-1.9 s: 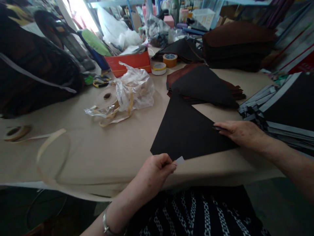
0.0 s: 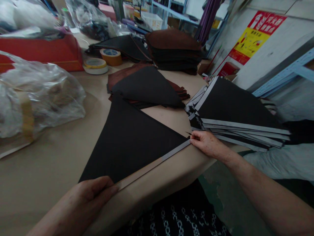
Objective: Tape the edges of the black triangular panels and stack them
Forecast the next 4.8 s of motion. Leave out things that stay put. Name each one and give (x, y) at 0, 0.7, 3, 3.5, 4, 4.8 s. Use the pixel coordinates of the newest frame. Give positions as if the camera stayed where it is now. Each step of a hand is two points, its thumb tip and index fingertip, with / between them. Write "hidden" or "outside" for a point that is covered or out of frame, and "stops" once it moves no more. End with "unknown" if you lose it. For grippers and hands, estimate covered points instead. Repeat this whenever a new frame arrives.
beige tape strip: (152, 166) (148, 169) outside hidden outside outside
yellow-handled blade: (192, 136) (183, 140) (107, 217) (91, 205) (106, 218) (106, 223)
left hand: (120, 187)/(109, 204) (116, 192)/(105, 210) unknown
right hand: (192, 140)/(193, 142) (176, 144)/(181, 147) (109, 210)/(98, 214) (86, 215)/(93, 220) (98, 216)/(89, 197) (101, 216)/(90, 199)

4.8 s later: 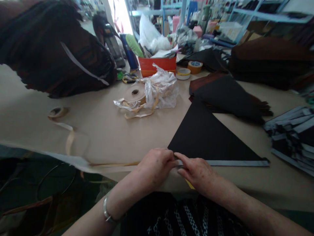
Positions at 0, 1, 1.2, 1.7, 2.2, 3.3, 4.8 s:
black triangular panel: (206, 136) (212, 168) (217, 172) (218, 167) stops
beige tape strip: (132, 167) (181, 160) (191, 160) (197, 164) (200, 145) (195, 140) (141, 165)
yellow-handled blade: (185, 176) (257, 206) (276, 191) (210, 156) (242, 123) (240, 120) (245, 124)
left hand: (175, 163)/(172, 170) (179, 158)/(174, 165) (191, 160)/(183, 167) (198, 165)/(191, 173) (179, 156)/(173, 163) (174, 148)/(166, 157) unknown
right hand: (183, 169)/(176, 156) (261, 211)/(259, 216) (259, 194)/(263, 201) (201, 165)/(203, 168) (238, 128)/(239, 130) (239, 127)/(237, 127) (239, 129)/(241, 129)

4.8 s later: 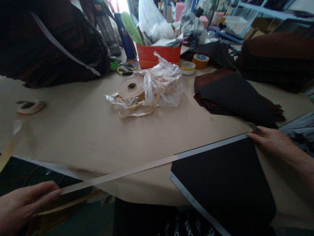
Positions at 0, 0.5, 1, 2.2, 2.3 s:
beige tape strip: (137, 169) (132, 169) (123, 174) (102, 187) (101, 187)
yellow-handled blade: (255, 128) (244, 132) (176, 151) (182, 175) (182, 175)
right hand: (248, 134)/(250, 134) (235, 138)/(237, 140) (176, 153)/(180, 153) (178, 168)/(172, 155) (178, 168)/(172, 156)

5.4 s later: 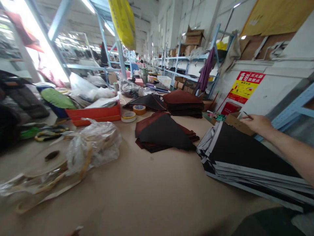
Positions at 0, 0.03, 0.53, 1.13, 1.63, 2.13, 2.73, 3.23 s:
black triangular panel: (164, 131) (164, 131) (164, 131) (162, 129) (146, 180) (142, 188) stops
beige tape strip: hidden hidden hidden (76, 233) outside outside (164, 218) (161, 213)
yellow-handled blade: (247, 116) (241, 114) (158, 144) (157, 172) (155, 214) (165, 214) (192, 178) (202, 177)
right hand: (239, 120)/(240, 121) (232, 119)/(232, 120) (161, 147)/(161, 143) (163, 142)/(163, 143) (161, 201)/(156, 204) outside/(154, 235) (188, 192)/(191, 194) (200, 184)/(202, 187)

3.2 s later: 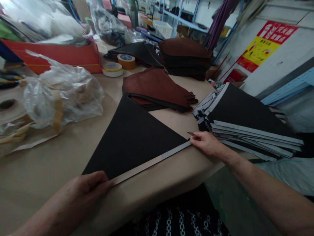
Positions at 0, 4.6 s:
beige tape strip: (150, 163) outside
yellow-handled blade: (194, 136) (93, 188)
right hand: (191, 141)/(193, 144) (96, 192)/(101, 189)

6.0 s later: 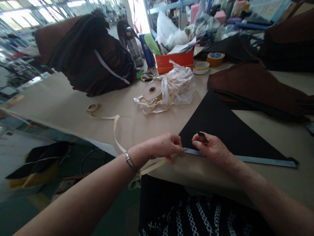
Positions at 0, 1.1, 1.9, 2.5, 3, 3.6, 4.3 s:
black triangular panel: (223, 128) (223, 128) (223, 128) (223, 128) (223, 128) (231, 163) (243, 165)
beige tape strip: (147, 163) (140, 153) (141, 152) (179, 160) (147, 158) (152, 155) (218, 166)
yellow-handled blade: (203, 138) (194, 159) (191, 163) (187, 160) (266, 125) (291, 191) (237, 155)
left hand: (185, 151)/(181, 152) (174, 150)/(173, 151) (174, 149)/(173, 150) (181, 158)/(173, 165) (184, 150)/(178, 157) (186, 155)/(182, 161) (216, 164)/(207, 171)
right hand: (194, 143)/(195, 145) (188, 153)/(188, 158) (187, 157)/(183, 149) (187, 158)/(182, 145) (256, 129)/(255, 129) (281, 192)/(274, 193) (227, 167)/(224, 165)

